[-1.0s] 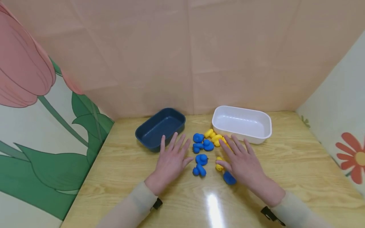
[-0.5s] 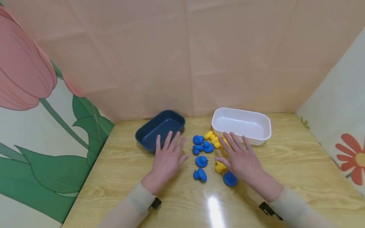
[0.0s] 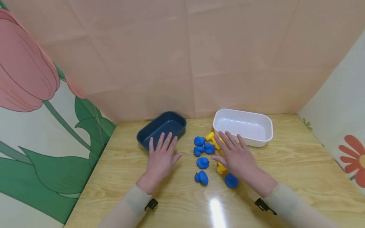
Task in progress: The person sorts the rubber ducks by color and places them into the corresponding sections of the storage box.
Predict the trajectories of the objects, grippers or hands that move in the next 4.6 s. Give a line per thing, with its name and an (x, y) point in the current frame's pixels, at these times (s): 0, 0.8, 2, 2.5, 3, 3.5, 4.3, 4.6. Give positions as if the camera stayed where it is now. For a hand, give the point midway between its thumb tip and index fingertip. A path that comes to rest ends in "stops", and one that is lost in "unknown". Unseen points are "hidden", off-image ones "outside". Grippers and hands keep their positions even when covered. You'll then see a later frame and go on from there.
dark blue plastic tray: (161, 130) (161, 130) (161, 130) (161, 130) (161, 130) (162, 133) (168, 130) (172, 129)
left hand: (186, 146) (174, 145) (157, 142) (153, 141) (152, 143) (152, 142) (153, 137) (155, 134)

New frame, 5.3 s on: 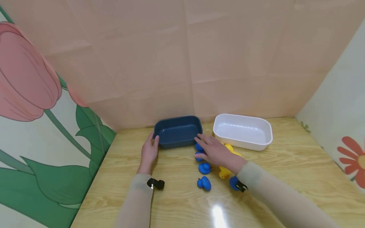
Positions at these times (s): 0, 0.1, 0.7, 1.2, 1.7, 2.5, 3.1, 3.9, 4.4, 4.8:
blue rubber duck: (234, 184) (234, 184) (234, 184) (234, 184) (234, 184) (234, 184) (234, 184) (234, 182) (235, 182) (232, 169)
right hand: (202, 147) (202, 147) (203, 147) (205, 147) (211, 145) (234, 162) (241, 174) (242, 182) (242, 182) (241, 170)

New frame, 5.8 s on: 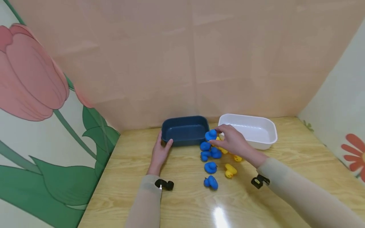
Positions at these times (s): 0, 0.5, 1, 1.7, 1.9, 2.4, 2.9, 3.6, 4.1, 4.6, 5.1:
blue rubber duck: (211, 136) (200, 129) (196, 127) (194, 133) stops
right hand: (218, 137) (208, 130) (203, 127) (205, 124) (207, 127) (210, 142) (216, 160) (218, 176) (217, 181) stops

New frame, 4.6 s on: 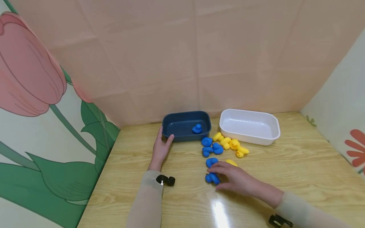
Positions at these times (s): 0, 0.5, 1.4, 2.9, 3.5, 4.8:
blue rubber duck: (213, 178) (213, 178) (211, 147) (200, 119) (203, 126) (203, 126)
right hand: (218, 180) (218, 179) (219, 148) (208, 119) (208, 116) (213, 136)

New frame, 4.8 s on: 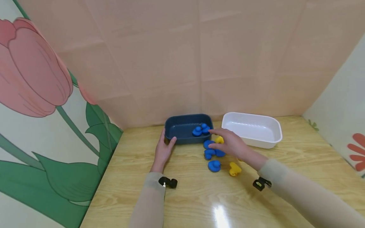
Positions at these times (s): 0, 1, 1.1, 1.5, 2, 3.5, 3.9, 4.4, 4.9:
blue rubber duck: (214, 166) (214, 166) (214, 166) (214, 166) (214, 166) (213, 157) (211, 145) (204, 134) (201, 127)
right hand: (215, 138) (219, 158) (219, 160) (220, 164) (220, 166) (220, 158) (217, 145) (211, 134) (208, 128)

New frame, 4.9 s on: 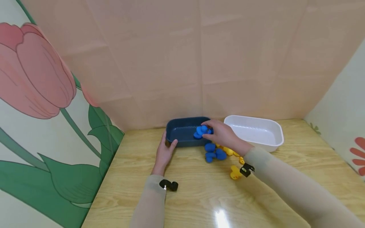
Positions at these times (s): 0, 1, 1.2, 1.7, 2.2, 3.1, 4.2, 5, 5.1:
blue rubber duck: (202, 130) (200, 137) stops
blue rubber duck: (210, 147) (210, 147) (210, 147) (210, 147) (210, 147) (209, 147) (208, 147) (206, 132) (206, 131)
right hand: (209, 131) (214, 129) (216, 132) (218, 143) (218, 147) (217, 147) (217, 148) (216, 133) (216, 132)

